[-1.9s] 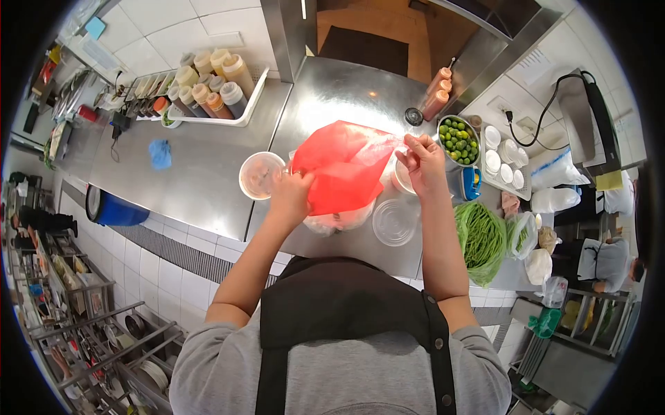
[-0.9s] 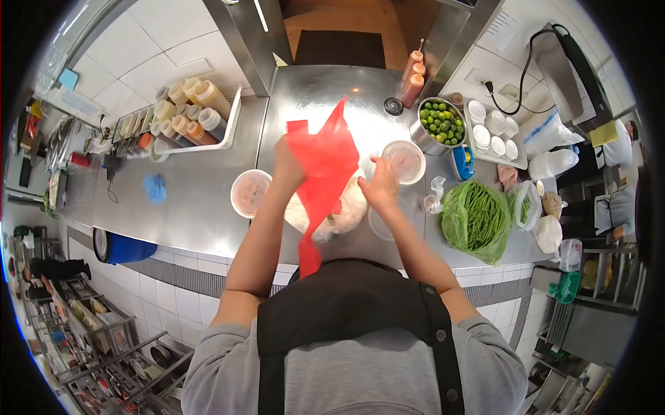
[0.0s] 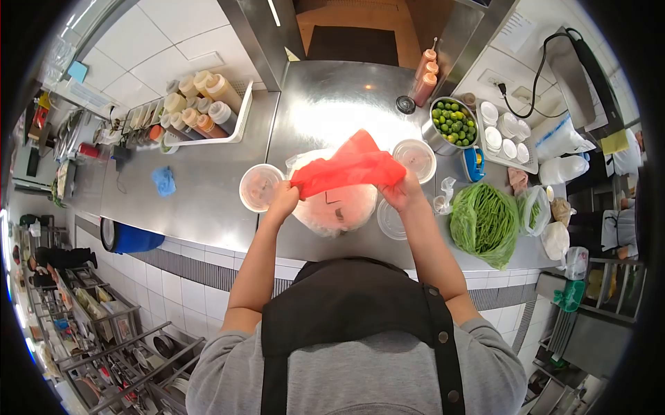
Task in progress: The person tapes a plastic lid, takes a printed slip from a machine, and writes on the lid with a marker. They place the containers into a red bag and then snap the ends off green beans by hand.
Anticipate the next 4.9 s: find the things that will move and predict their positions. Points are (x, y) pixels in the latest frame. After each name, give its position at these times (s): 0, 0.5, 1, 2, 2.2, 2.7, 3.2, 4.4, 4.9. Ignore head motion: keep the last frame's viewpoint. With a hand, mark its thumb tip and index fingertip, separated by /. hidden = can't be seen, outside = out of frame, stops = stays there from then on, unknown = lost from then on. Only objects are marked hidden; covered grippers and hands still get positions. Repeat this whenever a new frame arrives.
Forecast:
red plastic bag: (350, 168) (337, 180) (348, 190) (339, 184) (347, 200) (351, 198) (339, 210) (324, 190) (346, 189)
round lidded food container: (414, 161) (414, 161) (414, 161) (414, 161) (414, 161) (412, 160) (338, 159) (337, 182) (340, 185)
left hand: (301, 187)/(305, 187) (290, 172)/(292, 168) (317, 217)/(322, 201) (307, 197)/(305, 189) (316, 234)/(308, 209) (317, 231)/(306, 191) (320, 219)/(307, 182) (308, 214)/(292, 182) (316, 231)/(298, 202)
right hand: (390, 158)/(375, 153) (366, 187)/(356, 173) (388, 194)/(386, 184) (374, 196)/(379, 184) (382, 205)/(385, 192) (431, 168)/(433, 171) (381, 157)/(377, 159) (347, 176)/(354, 175) (272, 179)/(282, 180)

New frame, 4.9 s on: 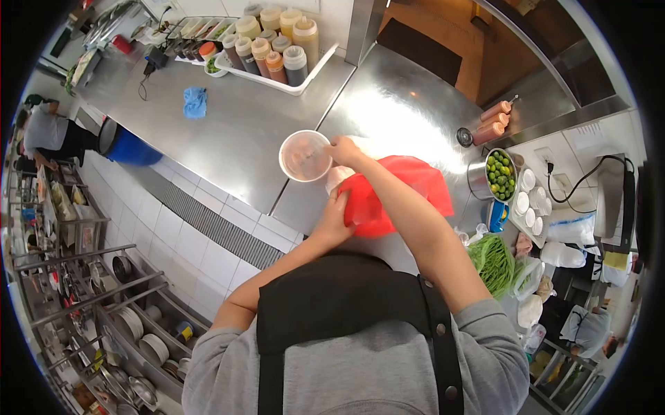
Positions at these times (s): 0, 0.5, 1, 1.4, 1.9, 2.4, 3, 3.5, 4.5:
red plastic bag: (400, 194) (421, 211) (378, 189) (372, 183) (383, 186) (392, 191) (454, 181) (483, 213) (480, 199)
round lidded food container: (405, 191) (416, 198) hidden hidden hidden hidden (499, 214) (509, 236) (497, 214)
round lidded food container: (306, 156) (368, 185) (355, 195) (356, 179) (375, 183) (381, 191) (470, 190) (487, 215) hidden
left hand: (354, 222)/(349, 186) (360, 202)/(354, 175) (320, 199)/(328, 168) (323, 165)/(322, 149) (370, 184)/(368, 165) (382, 205)/(386, 185) (481, 153)/(486, 132) (473, 220)/(484, 195) (470, 251)/(478, 249)
right hand: (324, 150)/(332, 154) (397, 171)/(401, 178) (379, 182)/(385, 181) (374, 176)/(382, 167) (391, 202)/(393, 186) (400, 213)/(400, 198) (520, 225)/(532, 224) (510, 258)/(516, 249) (470, 232)/(475, 218)

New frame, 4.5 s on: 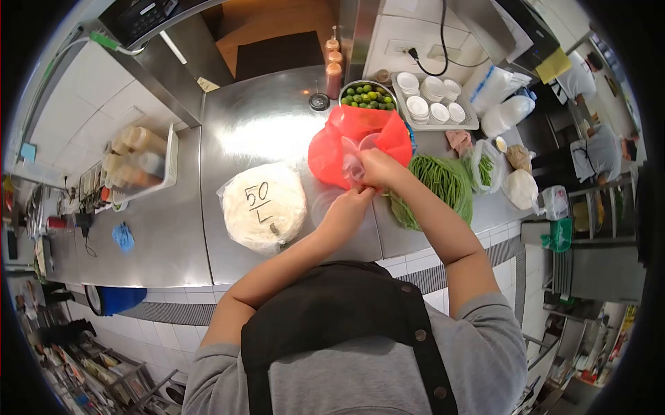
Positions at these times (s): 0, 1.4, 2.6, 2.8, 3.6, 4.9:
left hand: (364, 200)/(373, 191) (411, 251)/(421, 246) (417, 249)/(427, 241) (416, 249)/(427, 241) (415, 248)/(429, 241) (421, 254)/(426, 246)
right hand: (360, 181)/(356, 165) (407, 279)/(408, 279) (415, 234)/(419, 237) (418, 245)/(425, 247) (437, 236)/(438, 236) (461, 294)/(459, 289)

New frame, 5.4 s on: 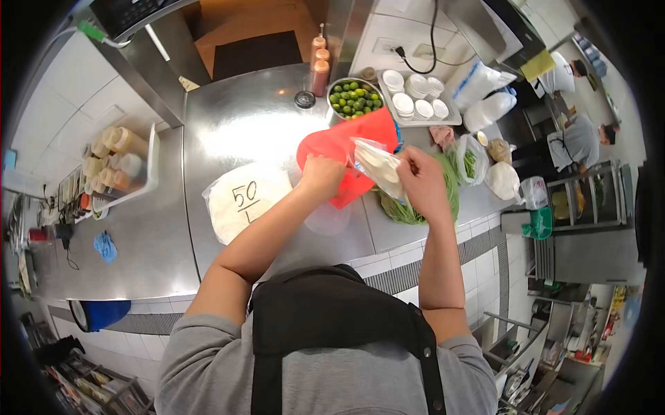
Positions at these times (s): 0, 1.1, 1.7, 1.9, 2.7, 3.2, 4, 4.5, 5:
clear packet of plastic cutlery: (378, 166) (337, 144) hidden hidden hidden hidden hidden hidden hidden
handful of green beans: hidden hidden hidden hidden hidden (447, 174) (431, 156) (424, 154) (422, 180)
left hand: (334, 187)/(333, 175) (320, 155)/(316, 138) (300, 221)/(303, 206) (328, 220)/(325, 202) (436, 192)/(432, 179) (449, 179)/(445, 170) (422, 150)/(422, 146) (418, 152)/(418, 147) (430, 177)/(430, 179)
right hand: (399, 165)/(406, 174) (338, 137)/(348, 136) (347, 238)/(341, 222) (361, 239)/(351, 224) (436, 161)/(430, 160) (457, 171)/(457, 168) (450, 171)/(445, 165) (467, 143)/(466, 146) (433, 163)/(432, 161)

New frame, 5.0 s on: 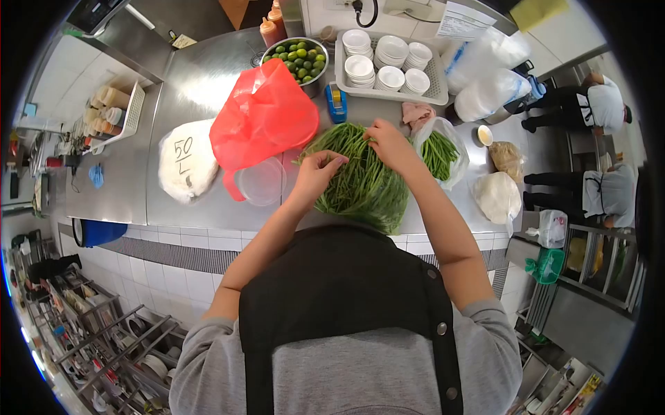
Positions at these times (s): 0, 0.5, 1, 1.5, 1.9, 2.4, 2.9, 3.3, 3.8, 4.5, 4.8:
handful of green beans: (330, 161) (358, 143) (310, 111) (310, 127) (315, 152) (315, 146) (342, 142) (318, 144) (299, 139) (326, 191) (314, 135)
left hand: (342, 159)/(346, 161) (366, 147)/(363, 139) (301, 104)/(302, 102) (298, 114)/(300, 113) (313, 135)/(324, 135) (337, 144)/(335, 138) (355, 146)/(348, 137) (341, 142)/(335, 140) (319, 127)/(319, 129) (331, 181)/(336, 185) (332, 136)/(334, 138)
right hand: (371, 144)/(371, 140) (371, 140)/(371, 137) (358, 156)/(359, 149) (339, 188)/(339, 186) (370, 144)/(366, 142) (366, 131)/(364, 132) (370, 135)/(371, 134) (360, 164)/(363, 162) (338, 157)/(342, 158) (369, 129)/(368, 126) (364, 128)/(364, 126)

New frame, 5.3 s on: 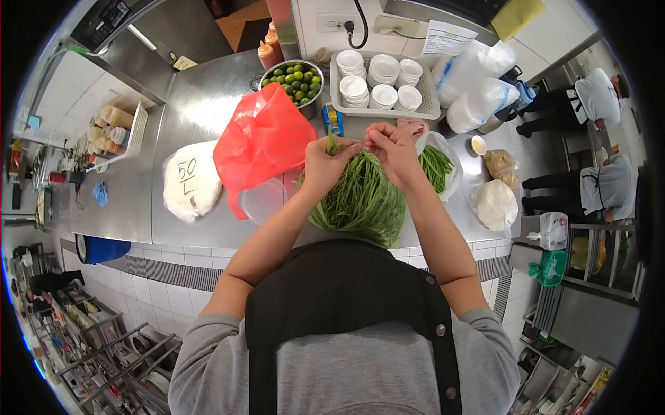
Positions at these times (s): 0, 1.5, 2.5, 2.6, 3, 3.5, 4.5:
handful of green beans: (334, 146) (326, 195) (294, 145) (293, 146) (282, 153) (321, 208) (340, 162)
left hand: (358, 144)/(357, 144) (343, 193)/(340, 203) (327, 138)/(326, 132) (326, 140)/(325, 134) (301, 138)/(305, 136) (329, 202)/(323, 220) (350, 169)/(346, 160)
right hand: (370, 136)/(369, 132) (360, 159)/(364, 157) (341, 174)/(350, 158) (337, 168)/(346, 154) (336, 188)/(337, 183) (370, 154)/(371, 150) (361, 169)/(362, 163)

